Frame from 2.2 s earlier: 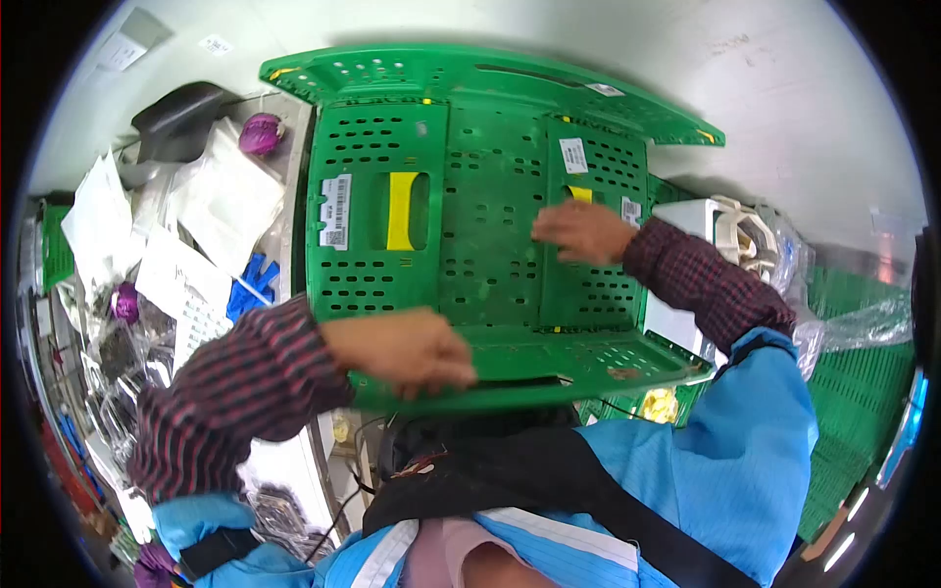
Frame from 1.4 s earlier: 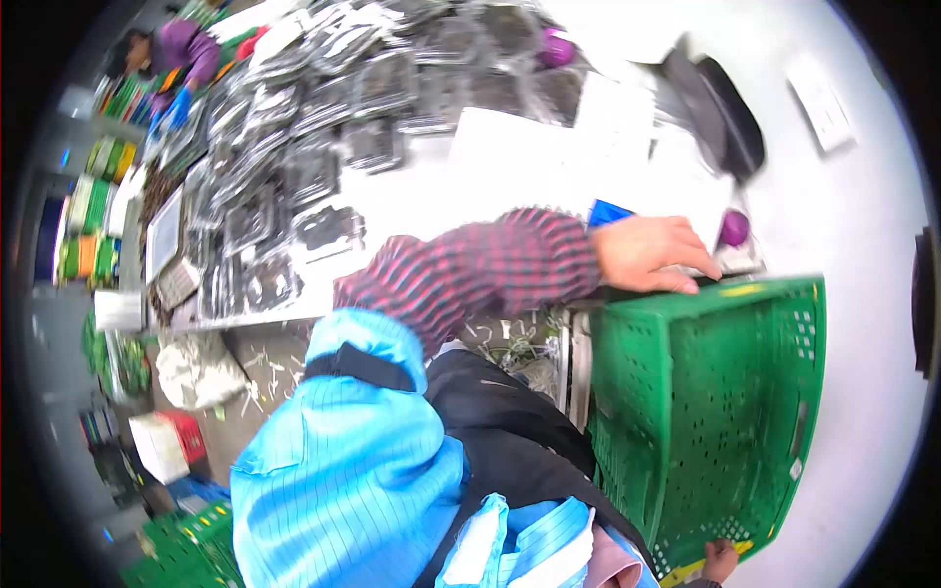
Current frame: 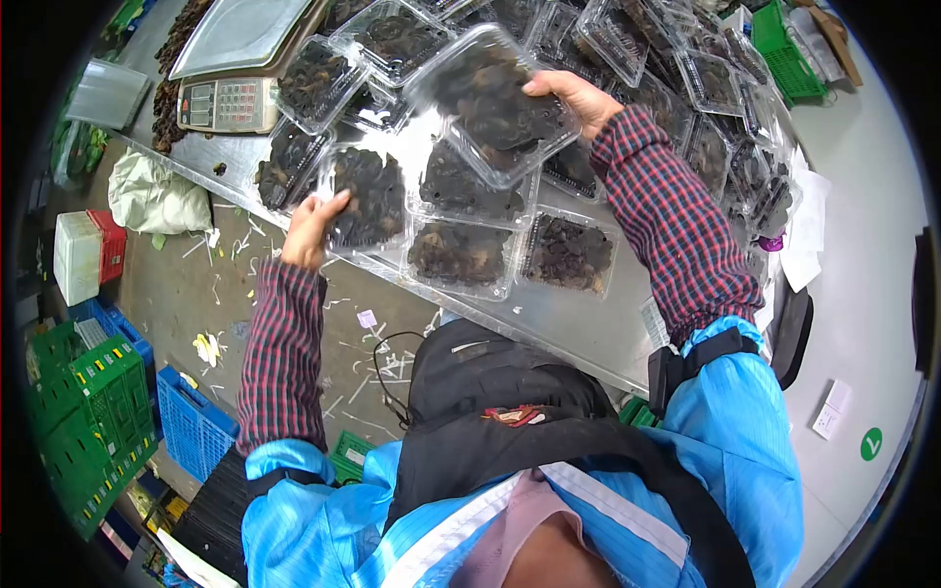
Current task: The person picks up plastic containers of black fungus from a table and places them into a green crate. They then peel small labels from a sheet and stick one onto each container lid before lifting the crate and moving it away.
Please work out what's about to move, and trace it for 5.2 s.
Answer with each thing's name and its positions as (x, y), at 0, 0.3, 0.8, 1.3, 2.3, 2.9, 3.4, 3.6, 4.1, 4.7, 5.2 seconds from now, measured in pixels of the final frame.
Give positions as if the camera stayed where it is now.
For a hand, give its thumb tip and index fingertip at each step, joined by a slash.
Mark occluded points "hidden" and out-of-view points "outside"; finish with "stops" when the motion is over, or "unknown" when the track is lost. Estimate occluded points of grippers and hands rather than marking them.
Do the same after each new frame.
clear container of black fungus: (363, 196) (451, 298) (478, 258) (351, 236) (336, 295) (666, 338) (710, 525) (705, 501) (710, 480) hidden hidden
clear container of black fungus: (493, 103) (479, 166) (598, 217) (458, 219) (465, 250) (768, 475) (697, 553) (683, 531) (643, 537) (633, 553) (633, 553)
clear container of black fungus: (460, 254) (460, 254) (460, 254) (403, 249) (402, 291) (682, 417) (700, 535) (685, 513) (688, 500) (689, 502) hidden
clear container of black fungus: (507, 135) (483, 195) (555, 241) (441, 244) (477, 301) (729, 512) (697, 562) (683, 537) (683, 550) stops
left hand: (346, 197)/(341, 194) (440, 314)/(433, 291) (462, 253)/(432, 239) (333, 233)/(318, 210) (305, 268)/(344, 260) (688, 272)/(688, 284) (721, 528)/(707, 529) (716, 501)/(706, 498) (715, 476)/(737, 466) (696, 483)/(707, 491) (746, 428)/(763, 415)
right hand: (524, 87)/(513, 91) (484, 151)/(487, 152) (620, 233)/(599, 220) (474, 225)/(465, 193) (492, 262)/(458, 246) (750, 484)/(757, 449) (689, 556)/(694, 539) (671, 538)/(670, 525) (647, 543)/(641, 546) (659, 516)/(684, 512) (758, 480)/(774, 472)

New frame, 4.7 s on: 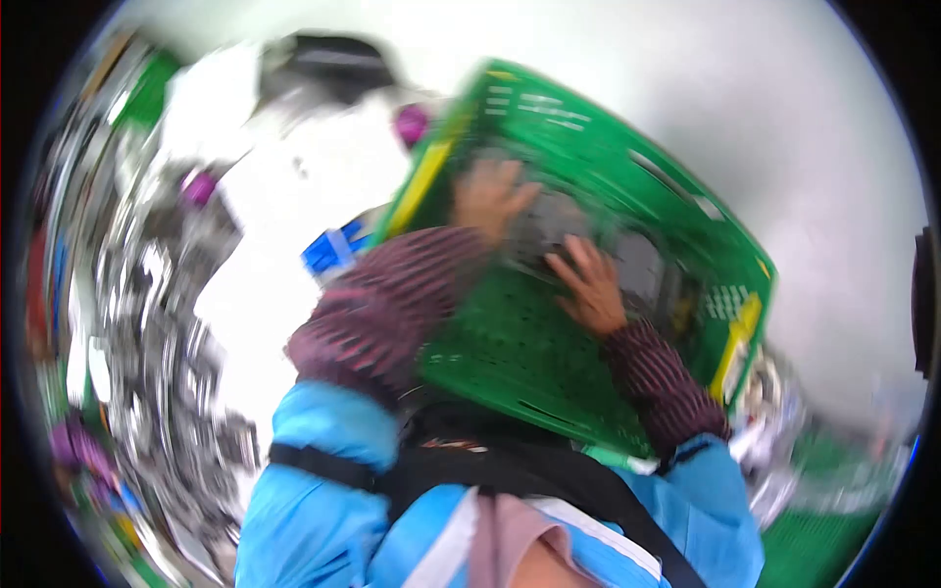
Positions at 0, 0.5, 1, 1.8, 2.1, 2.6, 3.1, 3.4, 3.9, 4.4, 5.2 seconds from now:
clear container of black fungus: (231, 471) (231, 471) (238, 460) (213, 404) (250, 448) (247, 471) (326, 366) (529, 304) (492, 304) (451, 286) (443, 251)
clear container of black fungus: (232, 442) (232, 442) (238, 451) (206, 377) (236, 423) (241, 443) (525, 389) (608, 349) (585, 355) (635, 368) hidden
clear container of black fungus: (192, 424) (192, 424) (192, 424) (218, 453) (230, 465) (238, 468) (307, 461) (527, 338) (509, 327) (511, 317) (512, 331)
clear container of black fungus: (193, 380) (193, 380) (193, 380) (202, 407) (206, 417) (205, 425) (434, 386) (597, 348) (589, 332) (583, 332) (576, 356)
left hand: (514, 213)/(535, 183) (202, 391)/(184, 370) (217, 490)/(199, 487) (185, 425)/(176, 425) (217, 469)/(207, 457) (221, 495)/(223, 484) (218, 413)/(246, 408) (530, 309)/(525, 258) (494, 288)/(469, 274) (443, 297)/(470, 228) (525, 337)/(512, 257)
right hand: (572, 292)/(559, 251) (317, 212)/(306, 157) (231, 458)/(209, 441) (183, 384)/(188, 356) (211, 425)/(208, 395) (213, 438)/(216, 406) (558, 411)/(535, 383) (634, 342)/(615, 332) (608, 353)/(614, 330) (674, 361)/(673, 361) (591, 317)/(590, 288)

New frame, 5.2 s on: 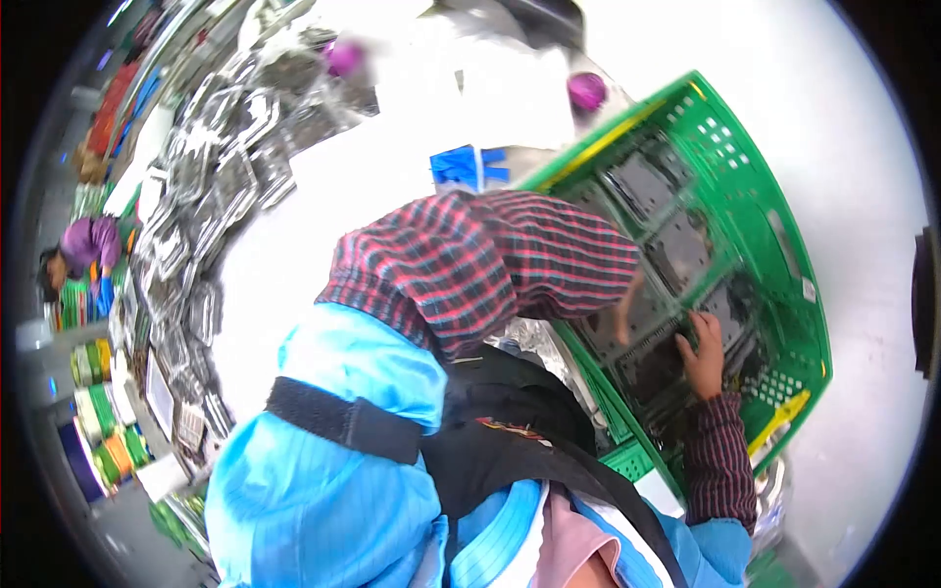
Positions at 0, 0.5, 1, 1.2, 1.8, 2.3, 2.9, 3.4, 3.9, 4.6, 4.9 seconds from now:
sheet of small green labels: (374, 176) (381, 183) (363, 201) (354, 199) (359, 226) (363, 228) (342, 236) (349, 245) (352, 252) (360, 245) (326, 223)
small label sticker: hidden hidden hidden hidden hidden hidden hidden hidden hidden (232, 184) (376, 128)
left hand: (629, 327)/(645, 250) (370, 133)/(366, 112) (337, 144)/(340, 140) (329, 142)/(334, 139) (311, 179)/(316, 171) (299, 206)/(291, 199) (276, 214)/(279, 210) (276, 226)/(280, 213) (288, 218)/(295, 218) (271, 202)/(291, 199) (236, 189)/(258, 189)
right hand: (682, 338)/(693, 313) (547, 128)/(542, 101) (359, 130)/(363, 125) (349, 132)/(351, 123) (345, 167)/(375, 111) (373, 170)/(377, 114) (356, 171)/(367, 103) (375, 178)/(403, 114) (300, 196)/(285, 145) (270, 207)/(231, 187) (451, 121)/(529, 8)

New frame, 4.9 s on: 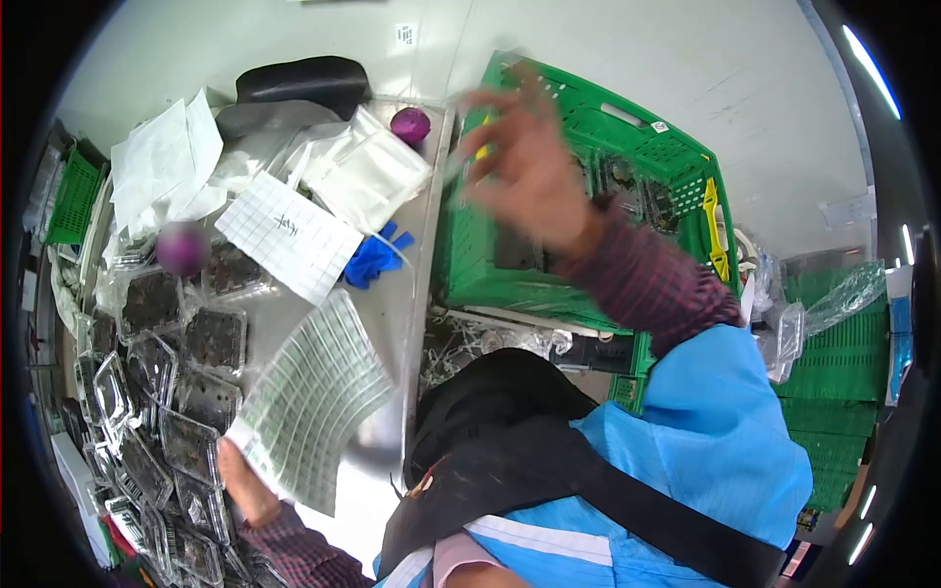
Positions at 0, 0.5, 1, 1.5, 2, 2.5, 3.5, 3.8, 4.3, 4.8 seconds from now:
sheet of small green labels: (312, 400) (517, 409) (588, 339) (583, 310) (584, 284) (597, 273) (595, 300) (546, 332) (508, 377) (479, 368)
small label sticker: (308, 283) (509, 90) (610, 123) hidden hidden hidden hidden hidden hidden (672, 187)
small label sticker: hidden hidden hidden hidden hidden hidden (579, 164) (598, 110) (511, 207) (511, 207)
small label sticker: hidden hidden hidden hidden hidden hidden (580, 176) (580, 145) (539, 166) (571, 227)
small label sticker: hidden hidden hidden hidden hidden hidden (603, 201) (600, 171) (610, 194) (616, 208)
small label sticker: hidden hidden hidden hidden hidden hidden (613, 222) (607, 192) (557, 193) (627, 235)
left hand: (223, 439)/(241, 422) (409, 371)/(431, 419) (582, 222)/(568, 264) (570, 181)/(570, 200) (603, 198)/(578, 174) (598, 200)/(586, 190) (577, 243)/(566, 242) (510, 302)/(498, 302) (463, 383)/(449, 386) (441, 353)/(419, 330)
right hand: (471, 191)/(492, 73) (528, 121)/(509, 94) (613, 148)/(607, 123) (646, 166)/(644, 146) (659, 171)/(660, 151) (613, 192)/(599, 183) (610, 225)/(608, 168) (613, 189)/(603, 121) (561, 194)/(545, 150) (627, 236)/(617, 213)

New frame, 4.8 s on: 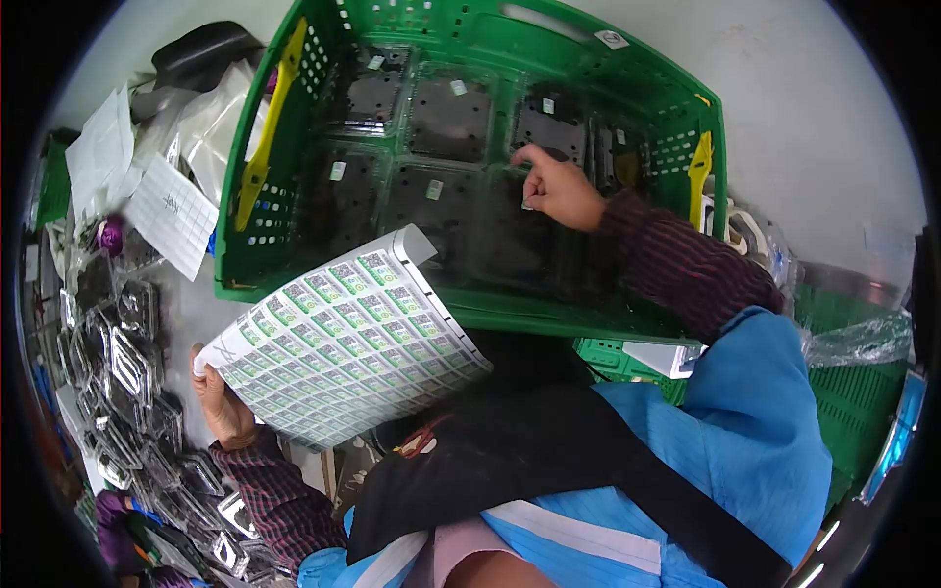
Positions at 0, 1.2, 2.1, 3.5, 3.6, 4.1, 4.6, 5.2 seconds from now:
sheet of small green labels: (338, 345) (173, 430) hidden (167, 482) stops
clear container of black fungus: hidden hidden outside (274, 573) (278, 572) (187, 534) (255, 107) (375, 80)
clear container of black fungus: hidden hidden (223, 573) (257, 543) (259, 548) (217, 537) (547, 279) (626, 150)
clear container of black fungus: hidden hidden hidden (284, 562) (285, 560) (203, 519) (357, 177) (466, 109)
clear container of black fungus: hidden hidden hidden (287, 542) (291, 542) (216, 512) (427, 168) (530, 115)
small label sticker: (515, 162) hidden hidden hidden hidden hidden hidden (526, 204)
small label sticker: (528, 204) hidden hidden hidden hidden hidden hidden (602, 220)
left hand: (209, 368)/(204, 339) (219, 501)/(209, 497) outside (276, 577)/(272, 564) (275, 578)/(272, 566) (188, 544)/(188, 527) (186, 159)/(249, 135) (373, 62)/(373, 62)
right hand: (529, 205)/(517, 169) (218, 446)/(205, 438) (214, 568)/(211, 561) (230, 539)/(244, 534) (230, 535)/(237, 530) (179, 508)/(176, 488) (607, 96)/(563, 134) (642, 100)/(644, 104)

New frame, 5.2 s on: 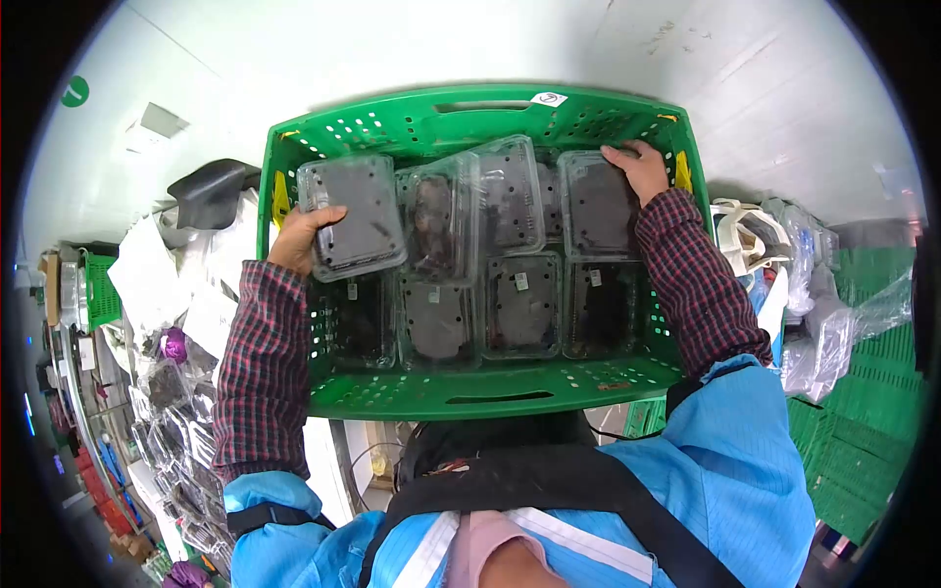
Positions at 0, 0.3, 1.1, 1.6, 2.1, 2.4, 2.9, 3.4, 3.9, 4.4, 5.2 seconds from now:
clear container of black fungus: (353, 216) (353, 217) hidden hidden hidden hidden hidden hidden hidden hidden (329, 236)
clear container of black fungus: (437, 218) (429, 217) hidden hidden hidden hidden hidden hidden hidden hidden (409, 214)
clear container of black fungus: hidden hidden outside outside outside outside outside outside outside outside (375, 390)
clear container of black fungus: (284, 556) (284, 556) (284, 556) (291, 560) (308, 560) (307, 565) (302, 553) (325, 573) (308, 576) (293, 560) (512, 310)
clear container of black fungus: outside outside outside outside outside outside outside outside outside (282, 543) hidden
clear container of black fungus: (282, 532) (282, 532) (282, 532) (282, 532) (282, 532) (282, 532) (320, 557) (334, 574) (317, 585) (289, 551) hidden
left hand: (343, 204)/(348, 197) (380, 249)/(343, 173) (309, 540)/(301, 536) outside outside outside outside outside outside (259, 569)/(229, 543) (372, 310)/(355, 285)
right hand: (603, 144)/(610, 144) (471, 281)/(441, 210) (219, 399)/(190, 377) (283, 564)/(279, 550) (297, 560)/(299, 556) (299, 565)/(302, 561) (291, 553)/(294, 547) (313, 578)/(313, 565) (292, 577)/(298, 570) (282, 562)/(281, 554) (555, 292)/(552, 288)

